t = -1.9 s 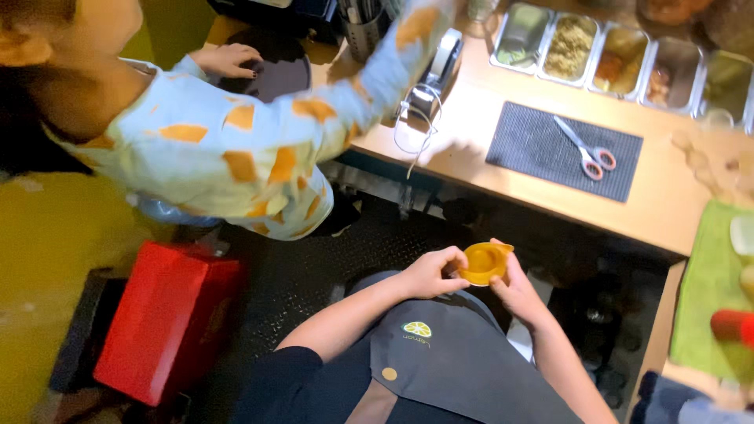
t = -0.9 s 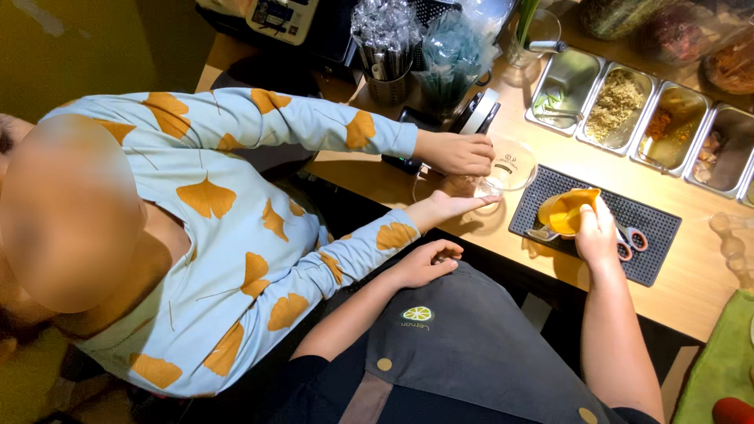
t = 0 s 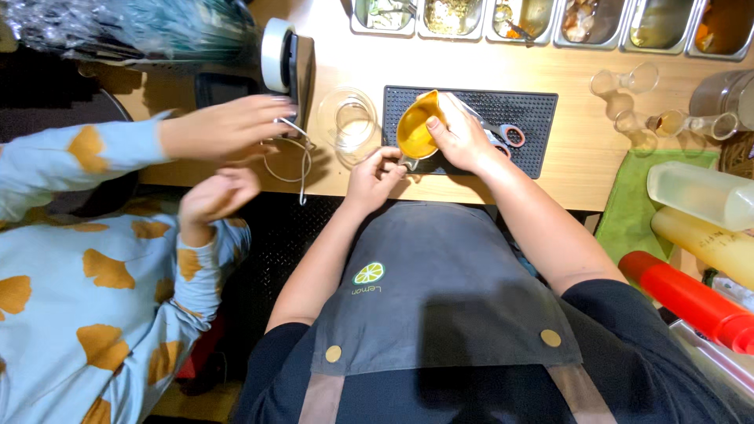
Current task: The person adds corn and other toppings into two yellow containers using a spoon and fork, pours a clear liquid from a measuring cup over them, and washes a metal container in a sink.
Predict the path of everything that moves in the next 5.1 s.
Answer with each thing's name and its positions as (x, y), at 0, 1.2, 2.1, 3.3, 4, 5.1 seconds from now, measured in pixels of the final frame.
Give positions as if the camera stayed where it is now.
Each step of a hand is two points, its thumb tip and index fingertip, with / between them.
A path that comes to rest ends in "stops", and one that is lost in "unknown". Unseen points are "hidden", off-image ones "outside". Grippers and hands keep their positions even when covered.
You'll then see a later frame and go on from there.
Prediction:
small yellow measuring cup: (419, 127) (228, 63) (493, 301) outside outside outside
left hand: (402, 169)/(401, 155) (246, 102)/(239, 92) (478, 290)/(462, 290) (471, 406)/(467, 403) outside outside
right hand: (427, 118)/(423, 98) (408, 264)/(414, 246) (466, 303)/(471, 295) outside/(433, 416) outside outside

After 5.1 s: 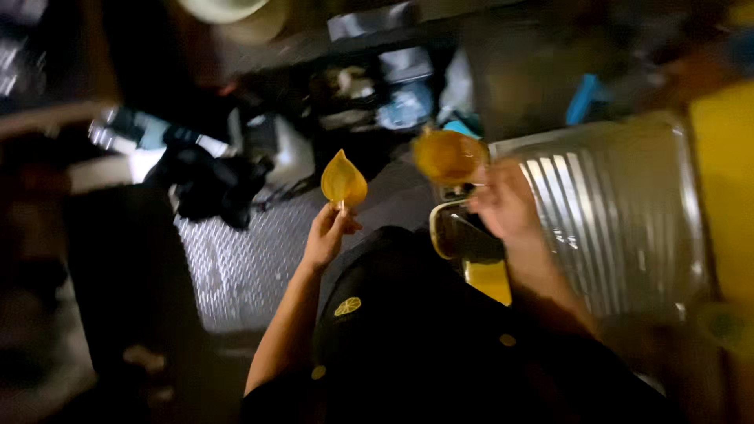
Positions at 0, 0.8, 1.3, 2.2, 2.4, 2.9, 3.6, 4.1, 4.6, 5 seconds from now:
small yellow measuring cup: (343, 183) outside (160, 354) outside outside outside outside outside outside outside
larger stained yellow measuring cup: (449, 155) outside (176, 303) outside outside outside outside outside outside outside
left hand: (346, 211)/(351, 211) outside (224, 352)/(217, 343) outside outside outside outside outside outside outside
right hand: (502, 172)/(495, 170) outside (216, 285)/(224, 289) outside outside outside outside outside outside outside

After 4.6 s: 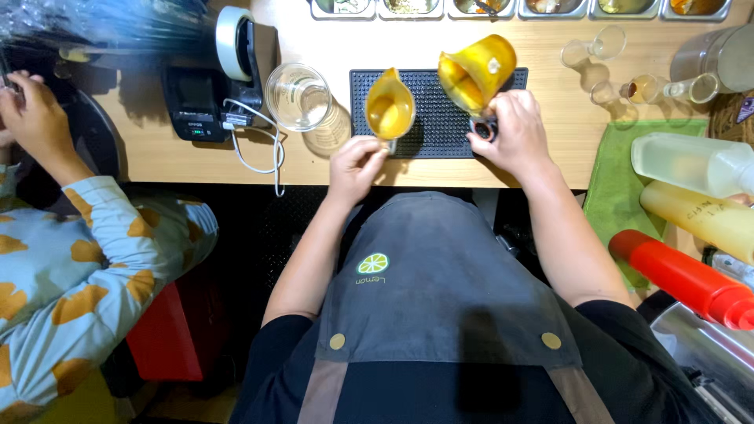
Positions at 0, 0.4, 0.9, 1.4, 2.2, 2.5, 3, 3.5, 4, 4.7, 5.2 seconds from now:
small yellow measuring cup: (389, 108) (381, 104) (380, 104) (384, 106) (382, 107) (382, 106) (380, 105) (382, 105) (380, 102) (379, 83) (414, 16)
larger stained yellow measuring cup: (476, 74) (526, 81) (439, 105) stops
scissors with red and grey handles: (481, 118) (500, 110) (501, 113) (516, 109) outside outside stops
metal spoon: (487, 8) (487, 8) (487, 8) (487, 8) outside outside (466, 9) outside outside (476, 5) outside
left hand: (383, 152)/(384, 148) (375, 145)/(374, 139) (374, 146)/(369, 141) (374, 147)/(367, 142) (372, 147)/(367, 141) (374, 146)/(369, 141) (376, 144)/(372, 137) (376, 145)/(372, 136) (387, 149)/(378, 138) (377, 133)/(378, 130) (408, 69)/(398, 60)
right hand: (474, 135)/(493, 113) (506, 139)/(517, 132) (483, 157)/(506, 117) (546, 122)/(537, 116) outside (482, 20)/outside (465, 31)/(454, 2) outside outside outside outside

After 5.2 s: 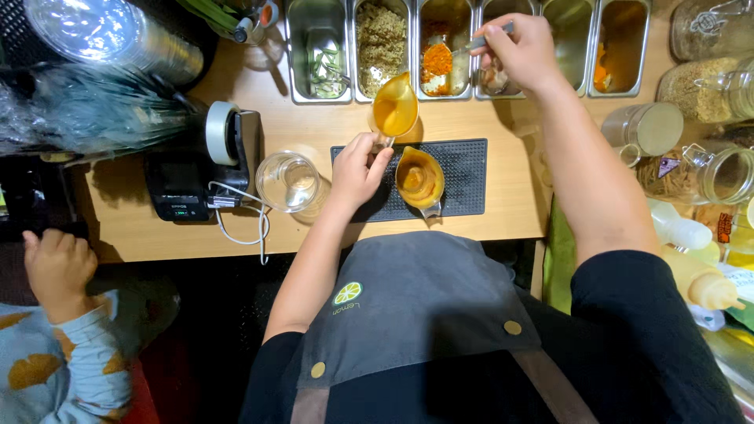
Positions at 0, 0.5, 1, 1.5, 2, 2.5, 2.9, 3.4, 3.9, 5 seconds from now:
small yellow measuring cup: (395, 108) (369, 118) (357, 169) stops
larger stained yellow measuring cup: (418, 179) (418, 179) (418, 179) (418, 179) (420, 176) (416, 176) (422, 167) (429, 140) (439, 132) (437, 170)
metal spoon: (454, 53) (434, 56) (439, 62) (437, 35) (445, 71) (439, 78) (444, 90) (454, 52) (451, 62) (440, 53)
left hand: (390, 150)/(381, 142) (368, 161)/(363, 156) (359, 214)/(346, 198) (416, 228)/(405, 209) (429, 222)/(416, 211) (424, 220)/(420, 214) (414, 209)/(418, 204) (430, 191)/(426, 179) (437, 182)/(431, 176) (425, 216)/(415, 203)
right hand: (484, 26)/(476, 32) (470, 74)/(458, 69) (449, 53)/(439, 48) (462, 44)/(450, 42) (452, 67)/(459, 70) (438, 66)/(436, 68) (455, 99)/(452, 96) (485, 19)/(476, 28) (485, 55)/(477, 55) (452, 57)/(443, 48)

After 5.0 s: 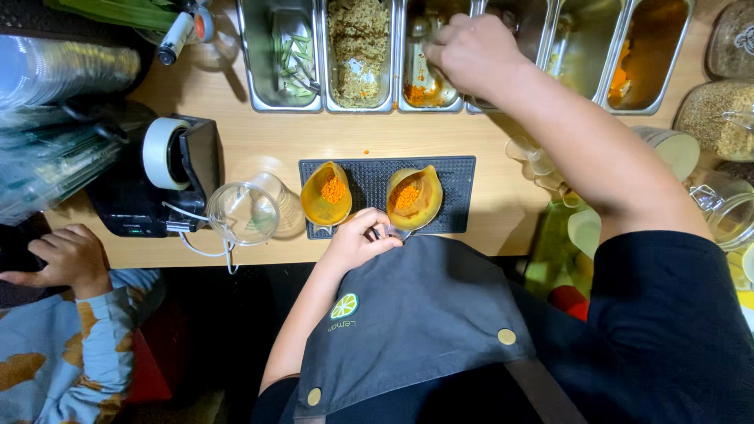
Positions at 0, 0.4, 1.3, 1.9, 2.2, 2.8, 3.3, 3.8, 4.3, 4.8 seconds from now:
larger stained yellow measuring cup: (413, 197) (414, 196) (414, 195) (404, 134) (423, 182) (397, 219) (398, 216) (394, 209) (386, 170) (397, 194)
metal spoon: (426, 59) (420, 74) (435, 89) (432, 131) (449, 130) (365, 76) (367, 81) (369, 104) (398, 59) (412, 135)
left hand: (398, 244)/(389, 227) (398, 243)/(390, 225) (401, 241)/(393, 226) (407, 195)/(407, 190) (409, 238)/(406, 231) (374, 255)/(372, 247) (375, 253)/(373, 245) (373, 249)/(378, 244) (395, 236)/(397, 216) (390, 252)/(393, 236)
right hand: (441, 62)/(432, 49) (447, 79)/(430, 76) (442, 54)/(444, 56) (501, 139)/(479, 134) (510, 153)/(496, 151) (377, 71)/(372, 67) (371, 76)/(380, 79) (374, 108)/(374, 104) (445, 48)/(429, 50) (456, 160)/(442, 157)

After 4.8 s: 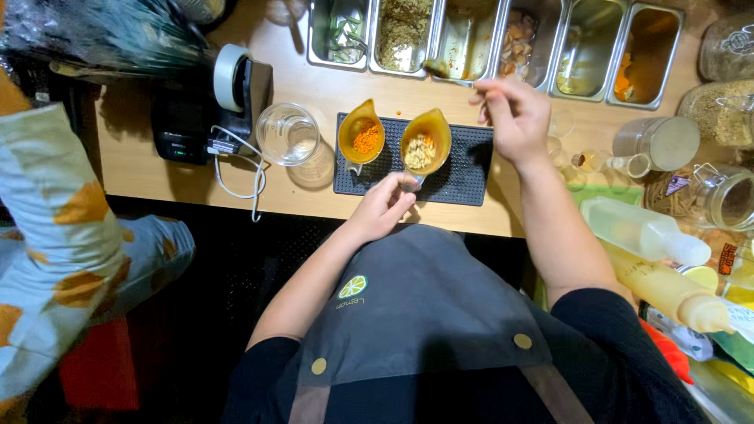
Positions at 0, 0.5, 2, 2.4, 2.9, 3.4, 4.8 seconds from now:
small yellow measuring cup: (360, 135) (360, 135) (393, 85) (373, 164) stops
larger stained yellow measuring cup: (425, 143) (427, 161) stops
metal spoon: (448, 74) (399, 31) (397, 93) (408, 57) (387, 64) (387, 64) hidden
small metal tongs: (352, 44) (352, 44) (352, 44) (352, 44) (352, 46) (348, 44) (385, 47)
left hand: (412, 197)/(416, 183) (352, 207)/(347, 193) (378, 126)/(383, 120) (357, 195)/(356, 187) (336, 190)/(330, 186) stops
right hand: (486, 93)/(474, 88) (405, 36)/(405, 36) (438, 112)/(422, 107) (420, 75)/(420, 56) (359, 55)/(374, 37) (352, 37)/(363, 34) (382, 56)/(377, 44)

